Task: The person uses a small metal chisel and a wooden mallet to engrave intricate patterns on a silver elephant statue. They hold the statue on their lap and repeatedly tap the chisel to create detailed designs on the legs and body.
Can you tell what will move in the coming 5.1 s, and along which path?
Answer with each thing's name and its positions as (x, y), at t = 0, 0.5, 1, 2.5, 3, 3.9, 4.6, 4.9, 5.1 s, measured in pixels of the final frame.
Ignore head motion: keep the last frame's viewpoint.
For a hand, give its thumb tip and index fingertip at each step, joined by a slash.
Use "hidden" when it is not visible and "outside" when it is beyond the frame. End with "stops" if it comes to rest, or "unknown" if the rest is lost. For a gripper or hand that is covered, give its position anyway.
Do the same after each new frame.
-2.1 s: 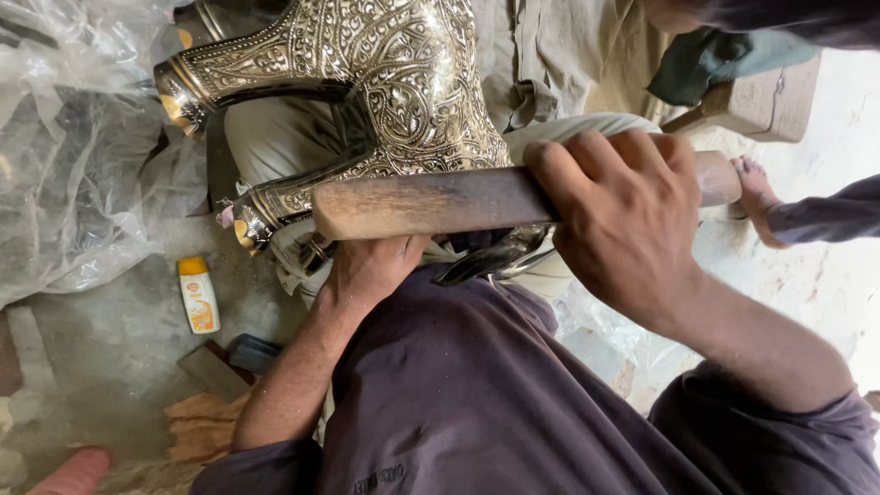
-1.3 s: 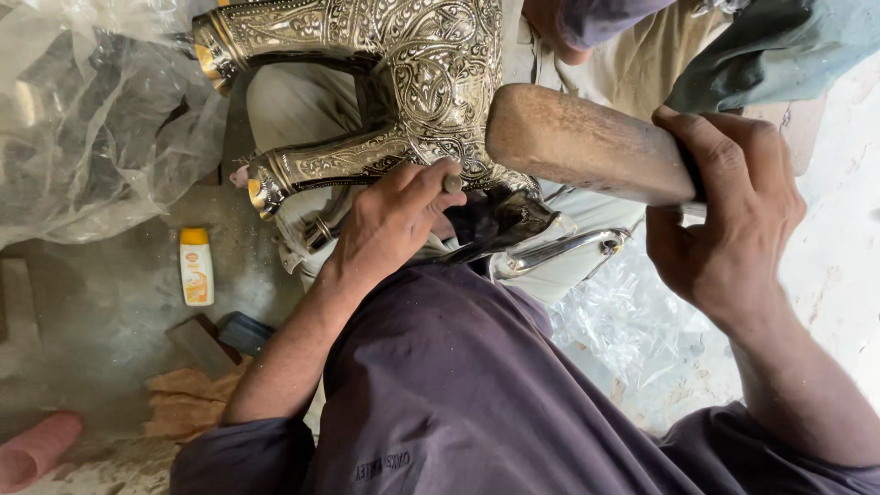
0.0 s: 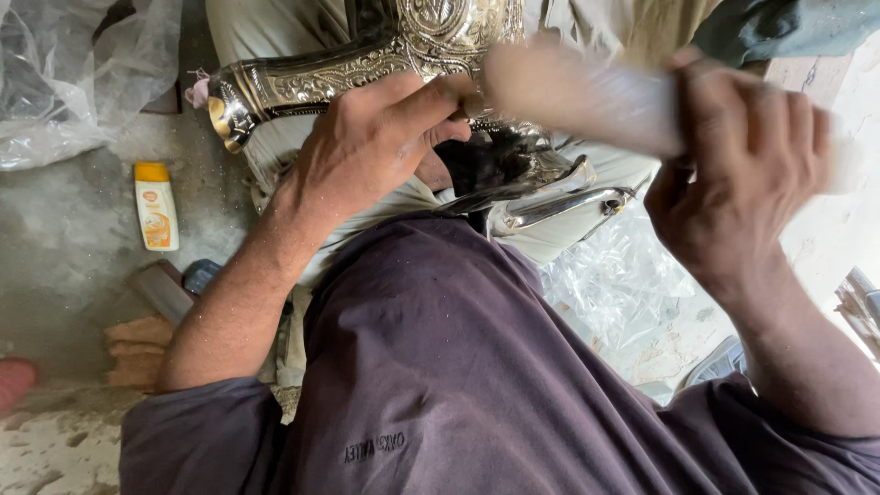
wooden mallet: (639, 107) (640, 76) (624, 80) (636, 78) outside (625, 71) (645, 86) (627, 69) (635, 85)
small metal chisel: (467, 106) (460, 105) (454, 108) (436, 118) (448, 119) (441, 131) (441, 128) (441, 127) (437, 139)
left hand: (464, 130)/(478, 90) (457, 129)/(456, 103) (453, 134)/(455, 98) (449, 157)/(443, 102) (454, 149)/(439, 107) (433, 148)/(441, 120) (419, 148)/(435, 124) (429, 143)/(440, 116) (414, 149)/(439, 116)
right hand: (700, 119)/(698, 66) (718, 132)/(714, 58) (718, 133)/(717, 54) (713, 50)/(682, 1) (674, 67)/outside (690, 62)/(681, 14) (690, 31)/(679, 13) (693, 64)/(676, 16) (693, 42)/(667, 20)

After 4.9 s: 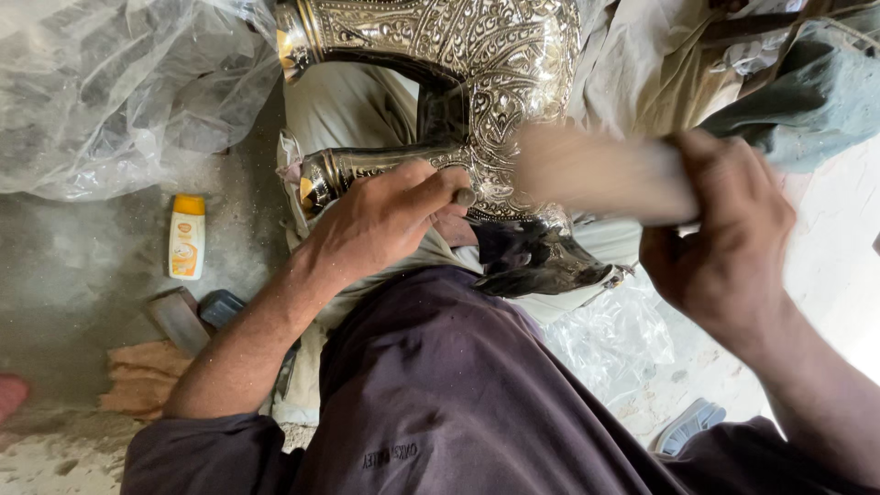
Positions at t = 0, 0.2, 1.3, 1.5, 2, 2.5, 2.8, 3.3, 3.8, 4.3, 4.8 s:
wooden mallet: (626, 176) (631, 189) (613, 198) (611, 194) (611, 195) (608, 211) (582, 203) (575, 191) (582, 185) (572, 198) (572, 198)
small metal chisel: (463, 197) (461, 206) (455, 203) (456, 205) (447, 200) (442, 197) (439, 195) (440, 204) (434, 194) (438, 198) (422, 195)
left hand: (449, 207)/(467, 188) (437, 211)/(469, 189) (432, 209)/(448, 180) (424, 212)/(460, 181) (431, 215)/(447, 180) (415, 210)/(440, 191) (427, 212)/(438, 178) (417, 216)/(440, 181) (423, 210)/(433, 176) (419, 217)/(435, 173) (416, 213)/(425, 177)
right hand: (677, 180)/(666, 145) (677, 165)/(659, 146) (673, 194)/(654, 161) (658, 187)/(651, 149) (651, 175)/(637, 154) (653, 189)/(632, 162) (640, 203)/(628, 169) (619, 191)/(620, 168) (602, 199)/(611, 163) (611, 189)/(609, 154) (605, 201)/(610, 163)

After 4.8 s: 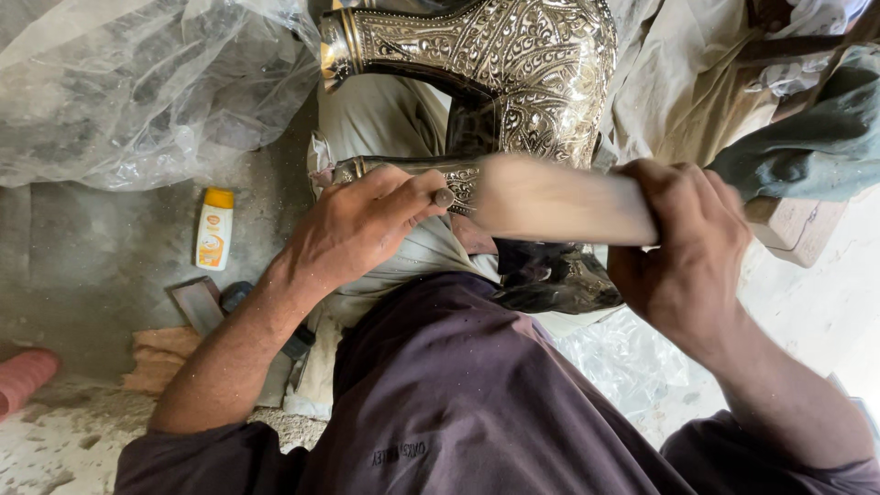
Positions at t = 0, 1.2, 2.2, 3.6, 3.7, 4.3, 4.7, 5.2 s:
wooden mallet: (591, 205) (598, 194) (590, 193) (599, 165) (572, 156) (482, 75) (367, 48) (375, 77)
small metal chisel: (441, 198) (438, 207) (427, 208) (281, 194) (306, 167) (326, 162) (316, 156) (327, 165)
left hand: (435, 215)/(445, 181) (416, 210)/(438, 185) (412, 215)/(425, 183) (326, 183)/(307, 172) (346, 166)/(325, 171) (358, 162)/(331, 157) (354, 160)/(333, 166) (359, 166)/(336, 169)
right hand: (626, 208)/(631, 170) (626, 173)/(621, 155) (629, 171)/(616, 157) (616, 189)/(649, 148) (616, 179)/(632, 133) (457, 51)/outside (483, 48)/outside (486, 81)/(432, 8)

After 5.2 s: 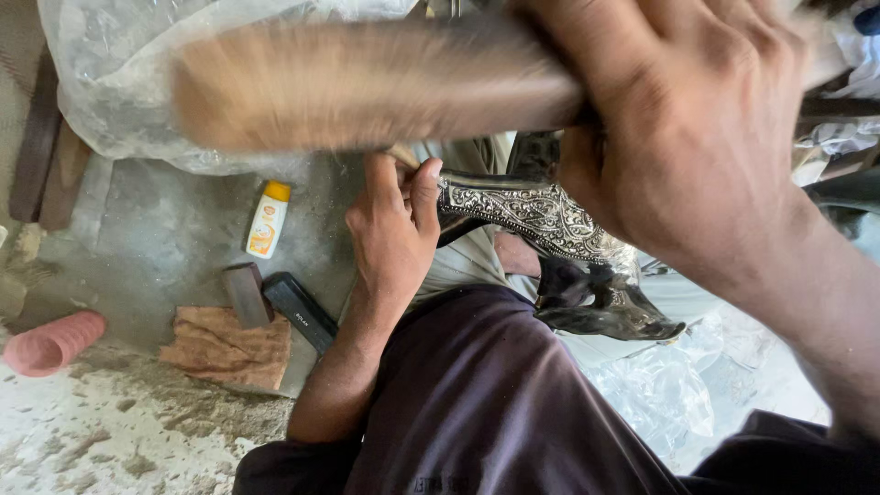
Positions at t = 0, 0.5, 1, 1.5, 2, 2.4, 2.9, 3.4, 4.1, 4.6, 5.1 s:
wooden mallet: (481, 80) (508, 81) (570, 85) (668, 100) (797, 285) (719, 375) (669, 362) (680, 349) (685, 348) (700, 395) (702, 349)
small metal chisel: (404, 158) (408, 164) (408, 169) (406, 179) (567, 220) (729, 307) (697, 317) (703, 301) (692, 305) (693, 294) (694, 282)
engraved silver elephant statue: (550, 206) (550, 206) (550, 206) (538, 40) (680, 154) (704, 157) (668, 155) stops
left hand: (436, 162)/(412, 163) (436, 166)/(412, 161) (437, 171)/(415, 171) (440, 174)/(411, 185) (583, 249)/(583, 216) (715, 322)/(731, 299) (683, 314)/(698, 308) (688, 312)/(700, 292) (678, 314)/(697, 299) (661, 305)/(689, 318) (686, 307)/(685, 280)
right hand: (594, 91)/(556, 15) (592, 84)/(577, 28) (568, 88)/(573, 53) (586, 82)/(626, 77) (742, 329)/(768, 324) (673, 390)/(692, 382) (643, 392)/(665, 376) (659, 379)/(677, 356) (684, 391)/(710, 368) (706, 386)/(725, 385) (693, 386)/(720, 369)

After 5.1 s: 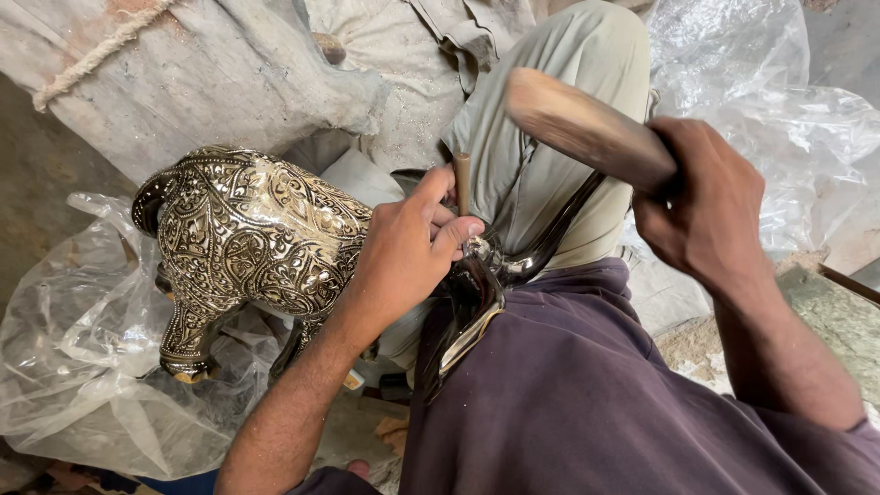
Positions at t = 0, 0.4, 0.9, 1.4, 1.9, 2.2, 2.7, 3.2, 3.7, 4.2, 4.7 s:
wooden mallet: (612, 140) (595, 119) (593, 66) (566, 142) (579, 168) (632, 111) (665, 108) (705, 112) (730, 97) (584, 164) (619, 85)
small metal chisel: (462, 186) (458, 187) (460, 191) (466, 201) (468, 214) (473, 212) (500, 186) (500, 187) (498, 195) (464, 198) (449, 211)
left hand: (477, 221)/(458, 191) (477, 224)/(458, 194) (477, 226)/(452, 203) (482, 234)/(453, 214) (481, 236)/(459, 216) (483, 244)/(467, 213) (492, 219)/(489, 186) (490, 217)/(483, 190) (487, 228)/(477, 199) (469, 233)/(463, 193) (455, 241)/(442, 200)
right hand: (651, 182)/(655, 131) (622, 135)/(603, 101) (625, 126)/(610, 74) (621, 165)/(600, 132) (633, 183)/(618, 139) (627, 187)/(641, 149) (625, 208)/(660, 154) (621, 212)/(652, 167) (632, 200)/(642, 175) (633, 205)/(638, 165) (580, 194)/(610, 140)

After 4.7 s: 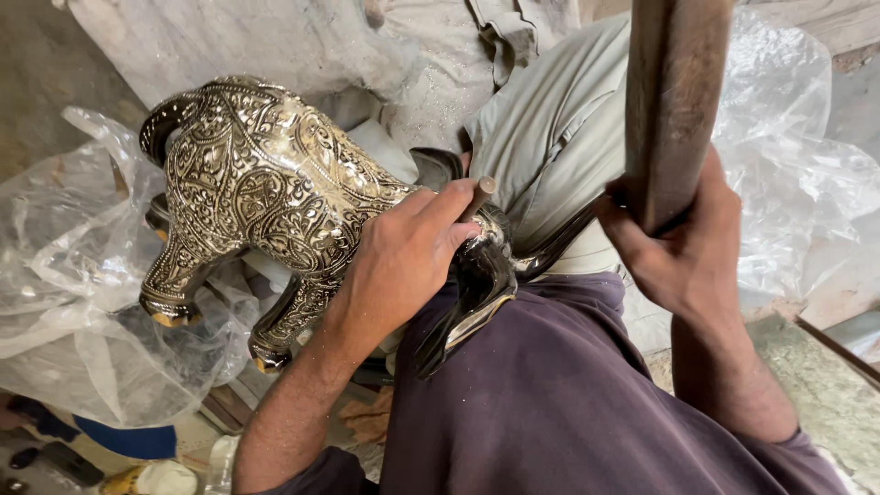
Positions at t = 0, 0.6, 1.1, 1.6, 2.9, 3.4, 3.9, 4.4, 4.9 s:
wooden mallet: (674, 103) (572, 174) (559, 175) (575, 194) (539, 179) (562, 194) (639, 123) (585, 201) (649, 167)
small metal chisel: (476, 201) (465, 205) (462, 227) (399, 221) hidden hidden (460, 208) (485, 212) (509, 215)
left hand: (476, 232)/(472, 189) (478, 226)/(455, 201) (474, 246)/(462, 224) (441, 237)/(429, 219) (464, 232)/(446, 225) (460, 246)/(448, 228) (476, 229)/(461, 202) (503, 235)/(512, 197) (498, 240)/(508, 200)
right hand: (611, 207)/(651, 157) (631, 193)/(621, 160) (616, 217)/(616, 166) (642, 230)/(648, 176) (590, 154)/(577, 135) (590, 177)/(597, 164) (604, 221)/(645, 159) (635, 248)/(651, 203) (626, 242)/(658, 200)

